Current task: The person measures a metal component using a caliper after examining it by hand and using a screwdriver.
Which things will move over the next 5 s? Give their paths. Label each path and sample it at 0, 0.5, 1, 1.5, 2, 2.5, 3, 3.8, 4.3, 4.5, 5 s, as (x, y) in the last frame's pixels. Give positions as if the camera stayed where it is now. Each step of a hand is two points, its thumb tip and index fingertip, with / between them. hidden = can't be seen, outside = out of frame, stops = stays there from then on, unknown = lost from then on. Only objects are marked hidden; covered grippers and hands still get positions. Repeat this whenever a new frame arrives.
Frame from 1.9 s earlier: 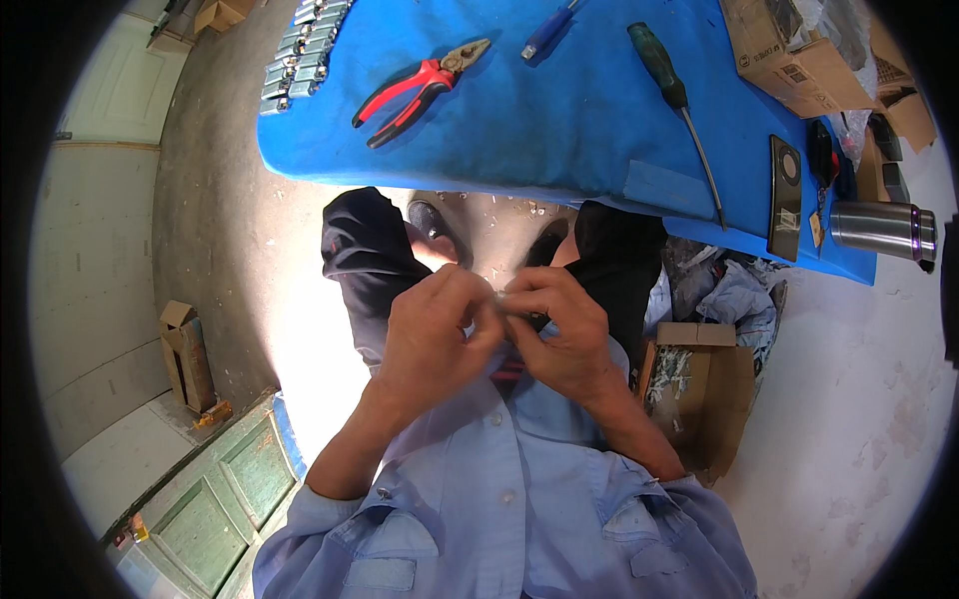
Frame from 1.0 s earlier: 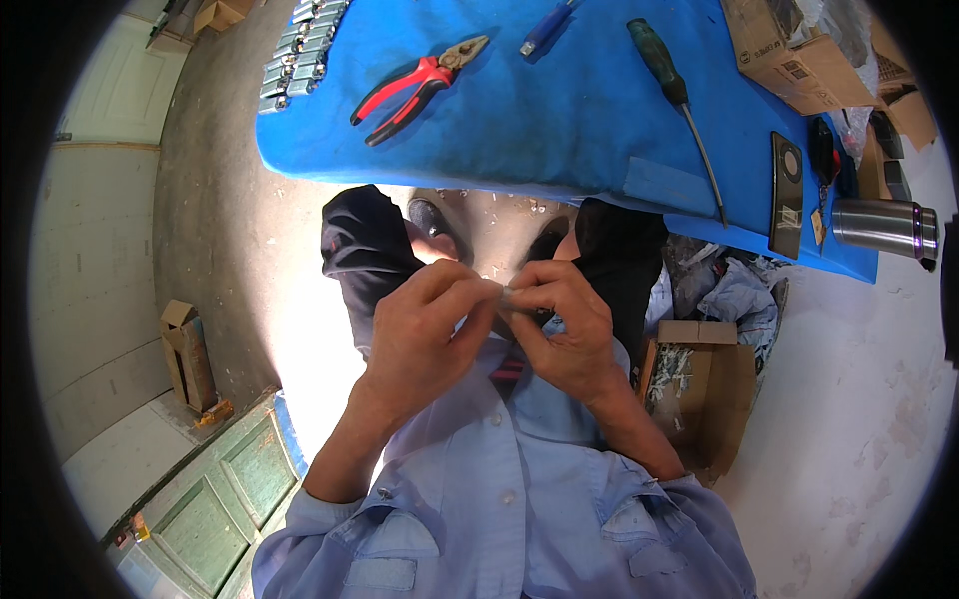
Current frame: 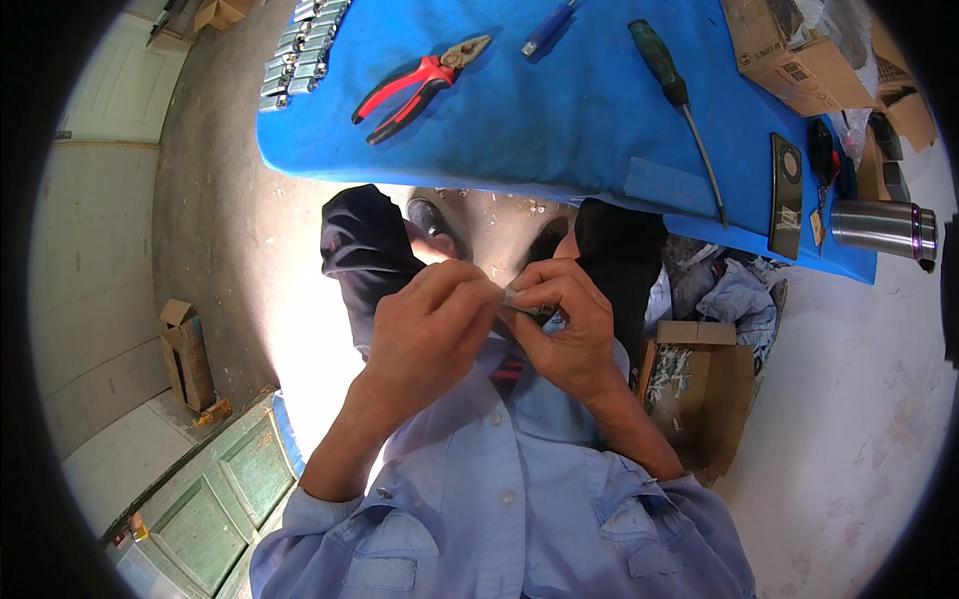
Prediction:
small silver metal block: (515, 299) (516, 303) (521, 303) (527, 299) (538, 286) (531, 279) (529, 282) (534, 264) (543, 188) (527, 159) (455, 123)
left hand: (487, 304)/(489, 298) (485, 311)/(492, 294) (483, 301)/(491, 294) (479, 283)/(478, 279) (456, 283)/(458, 276) (473, 281)/(470, 276) (519, 313)/(521, 277) (529, 327)/(514, 261) (476, 286)/(466, 256) (452, 283)/(446, 265) (424, 275)/(419, 261)
right hand: (507, 311)/(523, 299) (501, 324)/(497, 284) (507, 312)/(507, 274) (513, 306)/(516, 273) (522, 298)/(523, 261) (528, 295)/(519, 266) (519, 289)/(518, 256) (537, 272)/(521, 246) (559, 199)/(528, 176) (547, 163)/(515, 147) (484, 117)/(461, 116)

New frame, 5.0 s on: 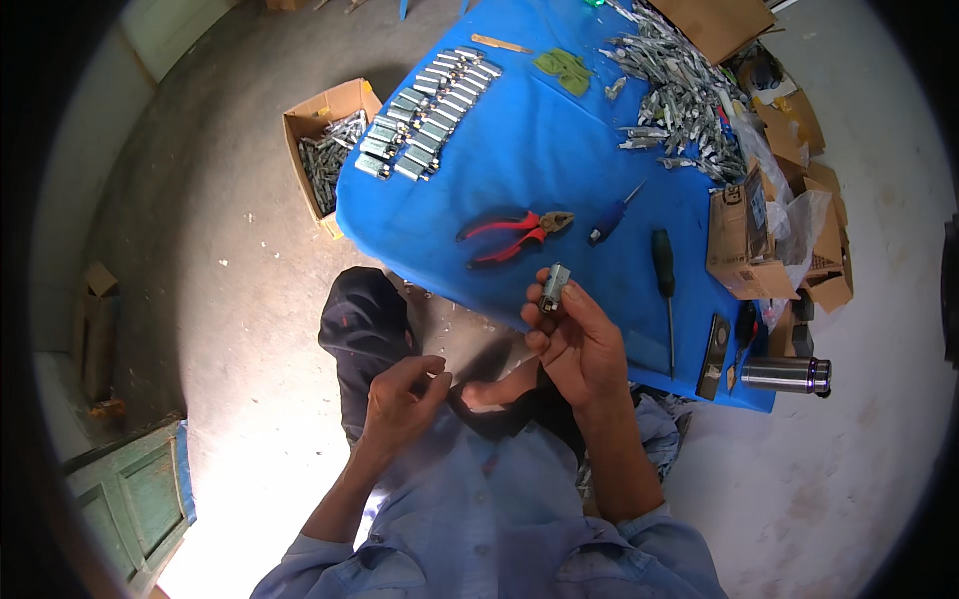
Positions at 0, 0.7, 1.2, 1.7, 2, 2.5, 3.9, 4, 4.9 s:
small silver metal block: (554, 286) (499, 256) (463, 212) (402, 193) (366, 193) (364, 186) (366, 177) stops
left hand: (444, 379)/(439, 365) (383, 335)/(396, 340) (377, 331)/(393, 334) (373, 329)/(390, 332) (370, 327)/(390, 330) (370, 327)/(388, 330) (404, 291)/(396, 272) (434, 271)/(428, 250) (471, 221)/(466, 212)
right hand: (570, 287)/(545, 274) (512, 259)/(498, 245) (456, 233)/(468, 208) (404, 206)/(409, 185) (375, 207)/(376, 184) (373, 201)/(380, 183) (598, 305)/(598, 304) (596, 303)/(597, 304) (577, 305)/(584, 304)

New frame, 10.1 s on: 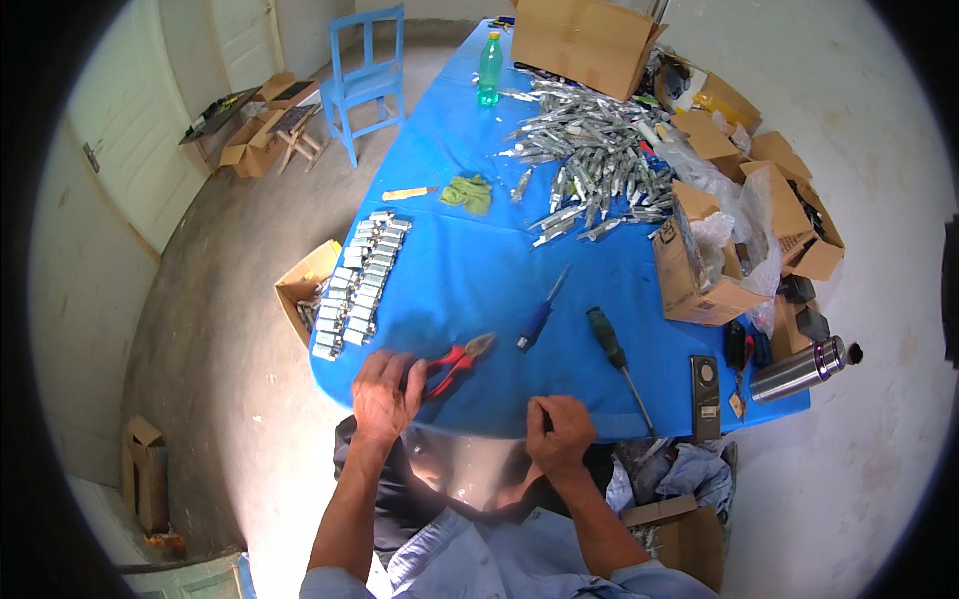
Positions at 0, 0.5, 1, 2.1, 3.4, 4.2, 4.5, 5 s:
long silver metal hinge piece: (554, 232) (554, 232) (554, 232) (554, 232) (577, 388) (561, 430) stops
right hand: (536, 404)/(537, 404) (426, 481)/(420, 460) (357, 507)/(355, 468) (552, 272)/(563, 267) (589, 403)/(564, 398) (558, 451)/(543, 454) (555, 452)/(543, 443) (546, 459)/(547, 443)

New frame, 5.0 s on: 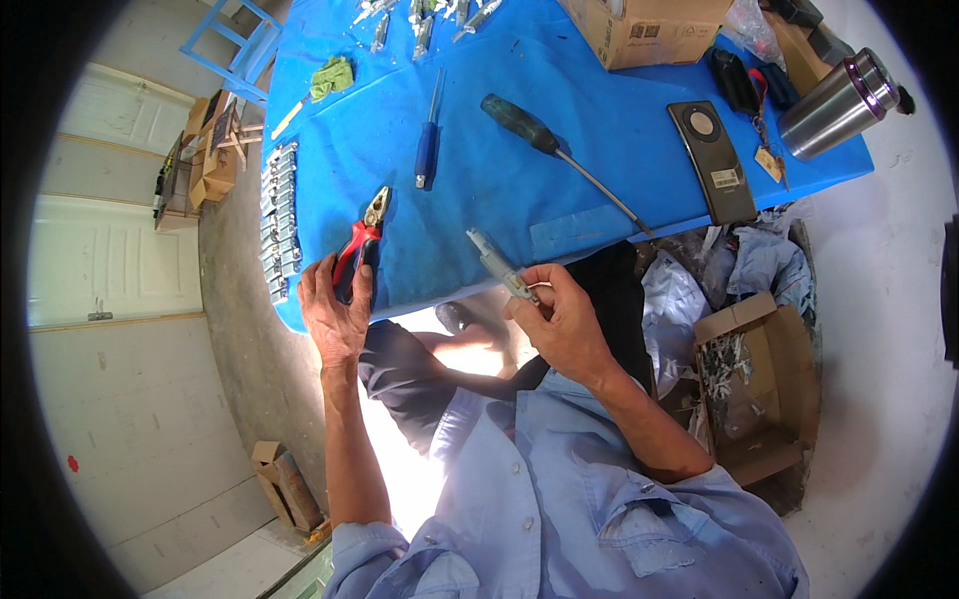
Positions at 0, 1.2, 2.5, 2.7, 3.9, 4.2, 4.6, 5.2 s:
dark green-handled screwdriver: (559, 153) (559, 153) (406, 292) (403, 372) (419, 385) (421, 387) (432, 388) (437, 396)
left hand: (365, 269)/(333, 256) (365, 257)/(327, 238) (384, 343)/(377, 299) (386, 415)/(377, 380) (397, 429)/(392, 394) (403, 430)/(397, 396) (411, 426)/(412, 398) (422, 442)/(415, 405)
right hand: (514, 306)/(516, 283) (502, 304)/(497, 301) (501, 293)/(506, 299) (502, 293)/(516, 302) (502, 295)/(510, 308) (501, 295)/(498, 309) stops

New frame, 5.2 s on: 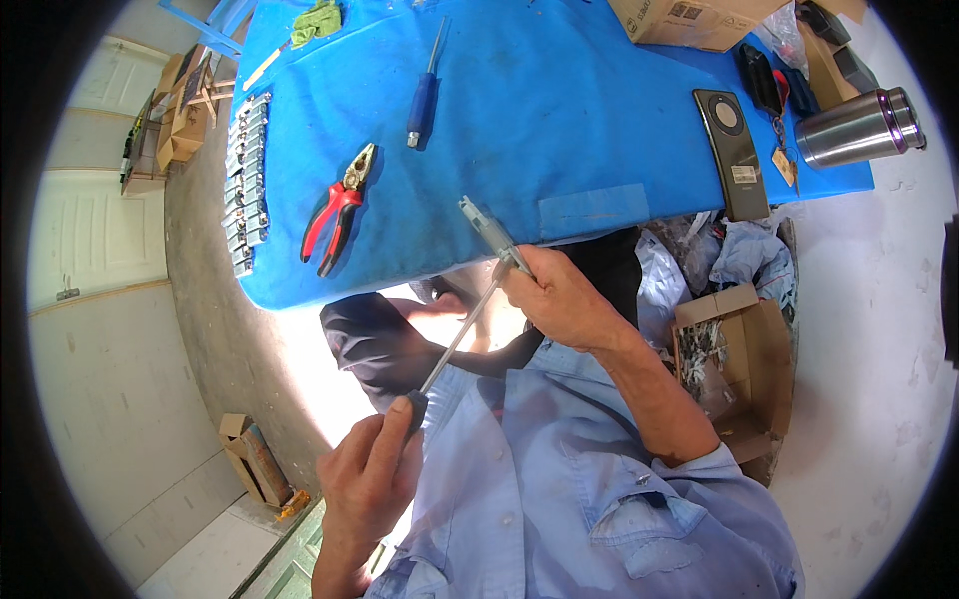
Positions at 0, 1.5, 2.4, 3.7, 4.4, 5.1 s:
dark green-handled screwdriver: (426, 388) (419, 371) (399, 372) (387, 345) (373, 322) (376, 326)
left hand: (408, 438)/(403, 400) (398, 412)/(393, 381) (379, 422)/(370, 390) (369, 388)/(355, 354) (358, 362)/(355, 320) (361, 367)/(360, 318)
right hand: (499, 272)/(494, 286) (499, 274)/(500, 287) (498, 270)/(498, 283) (500, 253)/(512, 294) (505, 257)/(516, 293) (504, 260)/(528, 290)

